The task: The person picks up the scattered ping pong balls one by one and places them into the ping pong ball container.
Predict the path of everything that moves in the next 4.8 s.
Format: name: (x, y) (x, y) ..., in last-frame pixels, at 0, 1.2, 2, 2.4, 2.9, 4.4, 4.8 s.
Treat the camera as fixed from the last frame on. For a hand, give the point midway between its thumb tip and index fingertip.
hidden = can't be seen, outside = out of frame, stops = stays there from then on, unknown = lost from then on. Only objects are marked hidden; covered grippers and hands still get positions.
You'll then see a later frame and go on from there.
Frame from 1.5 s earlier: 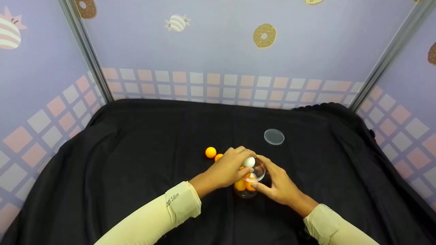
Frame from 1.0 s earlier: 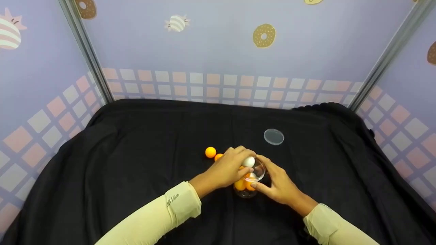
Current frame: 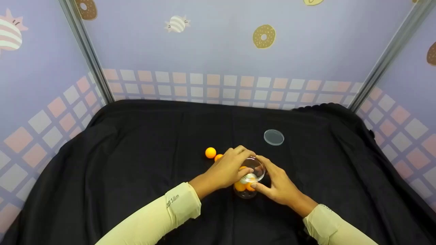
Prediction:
orange ping pong ball: (219, 159) hidden (221, 162) (221, 163) (222, 161) (252, 163) (253, 164)
left hand: (251, 161) (234, 149) (223, 158) (222, 161) (224, 159) (256, 162) (257, 163)

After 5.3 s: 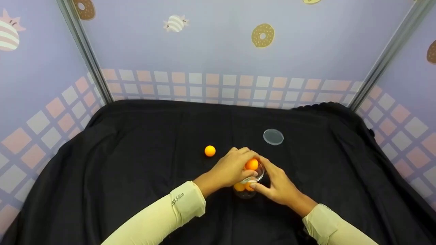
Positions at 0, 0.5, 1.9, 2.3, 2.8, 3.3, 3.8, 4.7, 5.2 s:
orange ping pong ball: (210, 151) (210, 151) hidden (211, 154) (208, 155) (218, 150) (243, 153) (248, 162) (249, 162)
left hand: (255, 163) (255, 164) (221, 142) (213, 151) (210, 152) (221, 147) (248, 150) (252, 160) (252, 160)

